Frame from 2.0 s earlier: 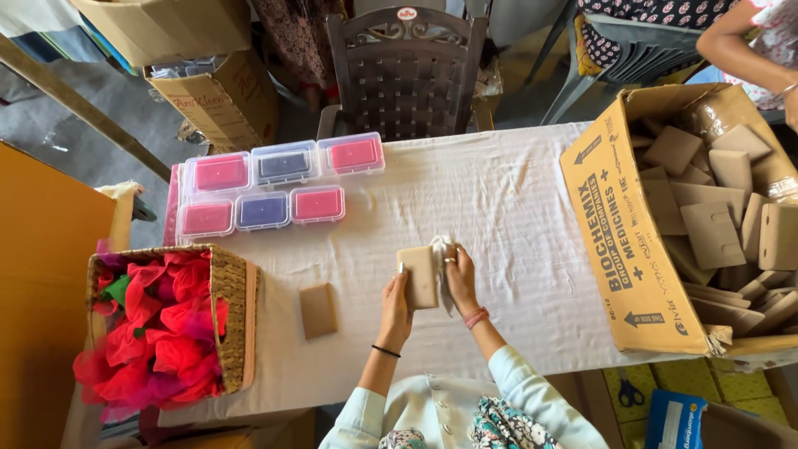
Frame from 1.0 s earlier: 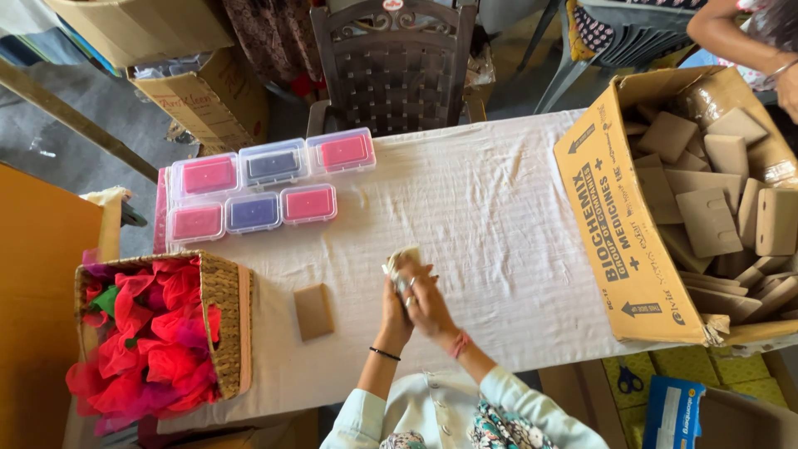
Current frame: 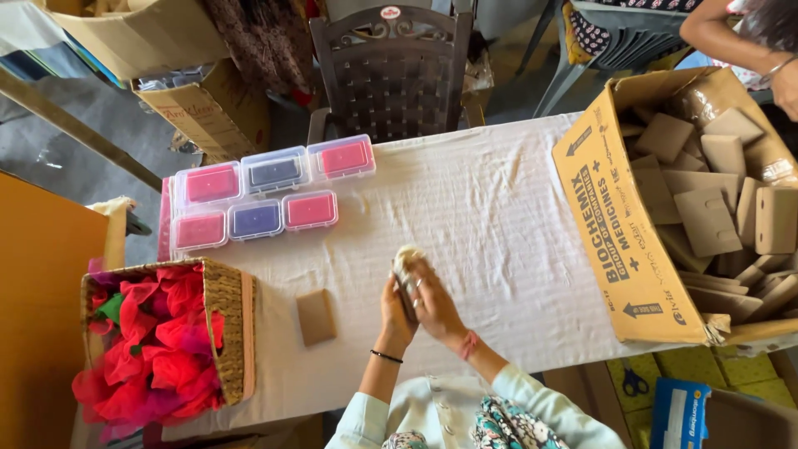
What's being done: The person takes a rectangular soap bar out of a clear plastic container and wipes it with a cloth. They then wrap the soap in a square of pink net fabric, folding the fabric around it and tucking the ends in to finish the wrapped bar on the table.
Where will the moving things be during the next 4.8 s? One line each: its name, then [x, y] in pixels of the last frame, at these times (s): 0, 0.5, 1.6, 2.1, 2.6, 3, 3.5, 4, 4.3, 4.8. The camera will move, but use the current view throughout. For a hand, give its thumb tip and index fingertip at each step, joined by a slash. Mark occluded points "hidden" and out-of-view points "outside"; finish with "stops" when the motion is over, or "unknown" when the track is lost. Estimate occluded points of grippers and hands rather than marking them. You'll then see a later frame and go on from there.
tan rectangular bar with slots: [405, 294] [399, 299] [407, 287] [394, 286] [402, 303] [385, 282] [399, 297] [405, 298] [408, 292] [392, 288]
white wiping cloth: [407, 263] [392, 276] [418, 274] [396, 288] [398, 288] [390, 292] [391, 285] [393, 264] [420, 262] [433, 269]
left hand: [392, 273]/[418, 267] [381, 281]/[409, 265] [387, 280]/[408, 273] [377, 281]/[392, 267] [385, 283]/[378, 271] [362, 272]/[387, 263] [381, 281]/[403, 271] [391, 280]/[414, 268] [378, 275]/[409, 269] [366, 273]/[395, 260]
right hand: [415, 291]/[407, 267] [408, 315]/[396, 285] [420, 289]/[422, 266] [405, 316]/[397, 301] [411, 301]/[401, 286] [404, 318]/[394, 297] [405, 302]/[392, 282] [403, 285]/[392, 260] [428, 267]/[427, 259] [444, 272]/[439, 254]

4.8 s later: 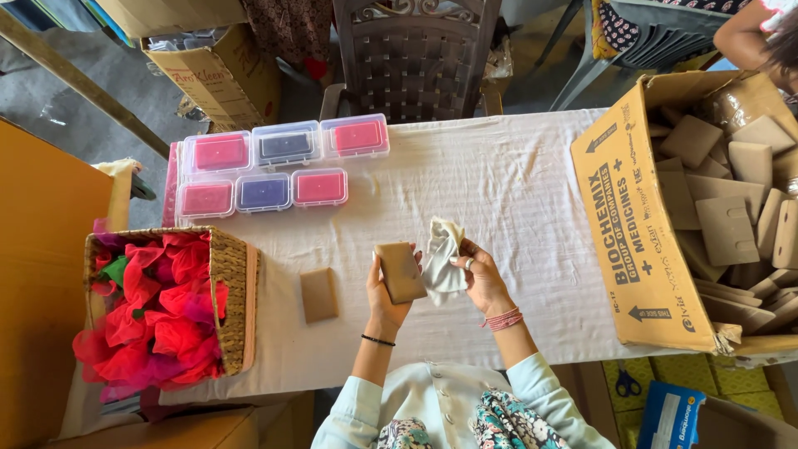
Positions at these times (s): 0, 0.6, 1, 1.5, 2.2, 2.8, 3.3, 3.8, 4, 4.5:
tan rectangular bar with slots: [400, 272] [412, 277] [403, 278] [392, 269] [390, 265] [410, 269] [413, 272] [423, 281] [420, 278] [399, 260]
white wiping cloth: [443, 256] [439, 257] [411, 258] [401, 276] [404, 269] [398, 247] [415, 261] [415, 245] [434, 242] [418, 289]
left hand: [375, 255]/[404, 244] [387, 256]/[415, 249] [382, 258]/[408, 254] [374, 256]/[404, 247] [370, 261]/[388, 253] [387, 262]/[408, 250] [397, 263]/[414, 256] [405, 263]/[420, 265] [408, 262]/[417, 267] [384, 258]/[380, 251]
right hand: [454, 259]/[450, 240] [442, 254]/[447, 249] [425, 275]/[412, 253] [420, 286]/[411, 275] [412, 302]/[401, 290] [408, 277]/[399, 261] [419, 269]/[418, 261] [421, 251]/[416, 233] [443, 243]/[438, 239] [424, 299]/[420, 278]

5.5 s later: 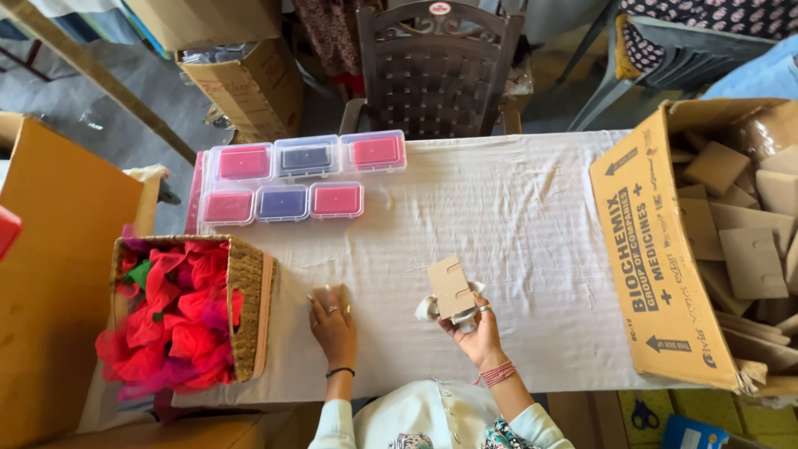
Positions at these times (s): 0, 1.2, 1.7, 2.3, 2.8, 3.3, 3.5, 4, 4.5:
tan rectangular bar with slots: [450, 286] [413, 288] [402, 277] [393, 285] [391, 297] [405, 295] [407, 296] [397, 299] [396, 303]
tan rectangular bar: [328, 306] [406, 284] [397, 275] [390, 289] [389, 300] [402, 299] [406, 302] [397, 306] [395, 310]
white wiping cloth: [439, 309] [432, 302] [419, 289] [419, 296] [415, 301] [435, 294] [437, 298] [449, 296] [420, 305]
left hand: [351, 305]/[328, 286] [414, 298]/[410, 272] [394, 285]/[410, 276] [385, 288]/[383, 278] [399, 298]/[381, 290] [367, 300]/[381, 274] [378, 295]/[419, 281] [366, 297]/[402, 291] [369, 301]/[401, 296]
right hand: [478, 293]/[461, 288] [428, 316]/[428, 295] [434, 318]/[420, 302] [441, 312]/[436, 296] [419, 319]/[418, 295] [437, 311]/[432, 289] [436, 315]/[430, 293] [455, 296]/[452, 286] [435, 322]/[419, 304]

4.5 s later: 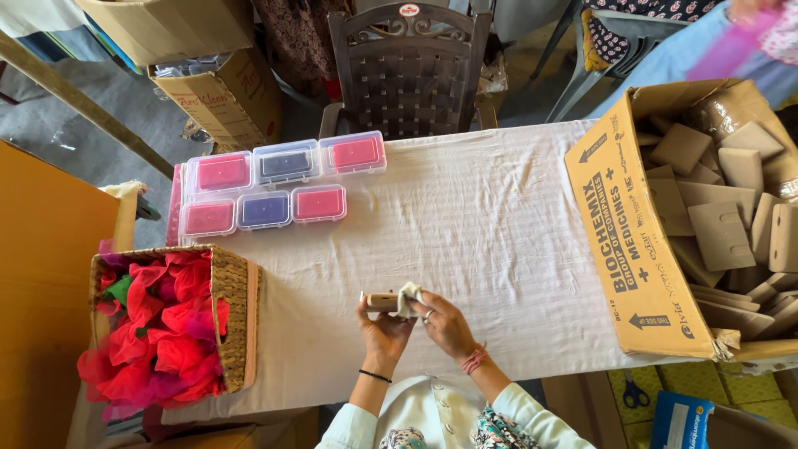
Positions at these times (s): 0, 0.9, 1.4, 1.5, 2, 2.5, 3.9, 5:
tan rectangular bar with slots: [388, 299] [400, 308] [390, 310] [389, 308] [389, 299] [400, 311] [418, 297] [402, 282]
tan rectangular bar: [387, 306] [396, 307] [386, 307] [385, 305] [386, 296] [397, 310] [416, 295] [401, 279]
white wiping cloth: [411, 299] [425, 324] [422, 312] [397, 305] [395, 307] [402, 305] [447, 265] [507, 271]
left hand: [360, 298]/[393, 292] [368, 292]/[390, 272] [363, 291]/[383, 280] [364, 292]/[385, 280] [376, 288]/[396, 283] [379, 299]/[404, 296] [391, 290]/[430, 282] [416, 298]/[398, 266]
right hand: [427, 315]/[410, 298] [416, 306]/[414, 303] [424, 305]/[423, 297] [409, 317]/[402, 299] [393, 342]/[386, 314] [410, 334]/[404, 306] [449, 273]/[444, 259] [496, 300]/[504, 279]

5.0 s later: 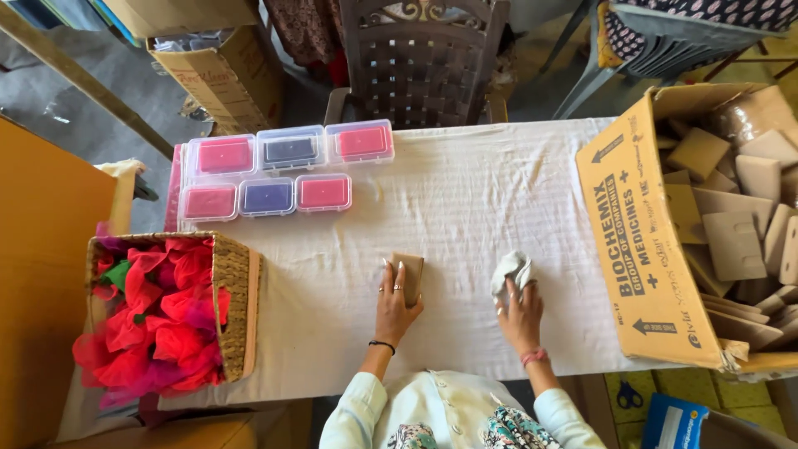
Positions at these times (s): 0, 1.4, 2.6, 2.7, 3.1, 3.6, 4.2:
tan rectangular bar with slots: [407, 279] [390, 279] stops
tan rectangular bar: [407, 277] [390, 277] stops
pink net fabric square: [195, 318] [195, 318] [195, 325] [212, 332] [429, 317] [417, 271] [428, 290]
left hand: [420, 296]/[402, 264] [293, 307]/[257, 302] [219, 339]/[197, 333] [254, 335]/[245, 330] [415, 319]/[414, 306] [421, 286]/[424, 277] [419, 286]/[419, 288]
right hand: [499, 300]/[508, 280] [504, 304]/[516, 281] [506, 304]/[532, 282] [504, 301]/[539, 282] [435, 318]/[429, 306] [453, 284]/[440, 287] [451, 294]/[450, 285]

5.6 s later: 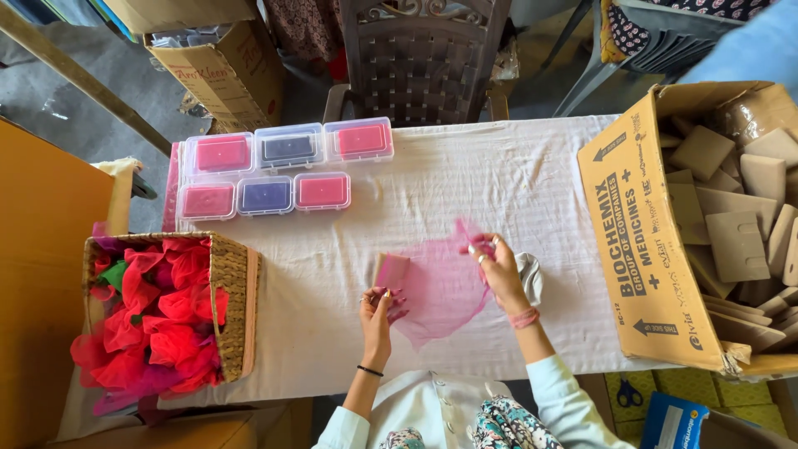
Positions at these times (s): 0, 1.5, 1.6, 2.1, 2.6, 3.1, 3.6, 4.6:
tan rectangular bar with slots: [389, 276] [360, 291] [343, 298] [343, 296] stops
tan rectangular bar: [389, 273] [360, 288] [343, 296] [342, 295] [342, 295] [342, 295] [342, 295] [345, 288]
pink net fabric square: [436, 287] [437, 266] [435, 267] [438, 265] [430, 260] [422, 262] stops
left hand: [387, 293]/[383, 291] [378, 311]/[343, 283] [362, 316]/[323, 292] [430, 247]/[409, 226] [401, 225]/[393, 223] [421, 303]/[391, 270] [414, 316]/[397, 281] [362, 294]/[330, 276]
right hand: [472, 249]/[474, 243] [430, 314]/[447, 273] [430, 313]/[446, 273] [433, 312]/[449, 273] [435, 308]/[442, 268] [427, 268]/[435, 235] [416, 320]/[420, 282] [457, 314]/[470, 287]

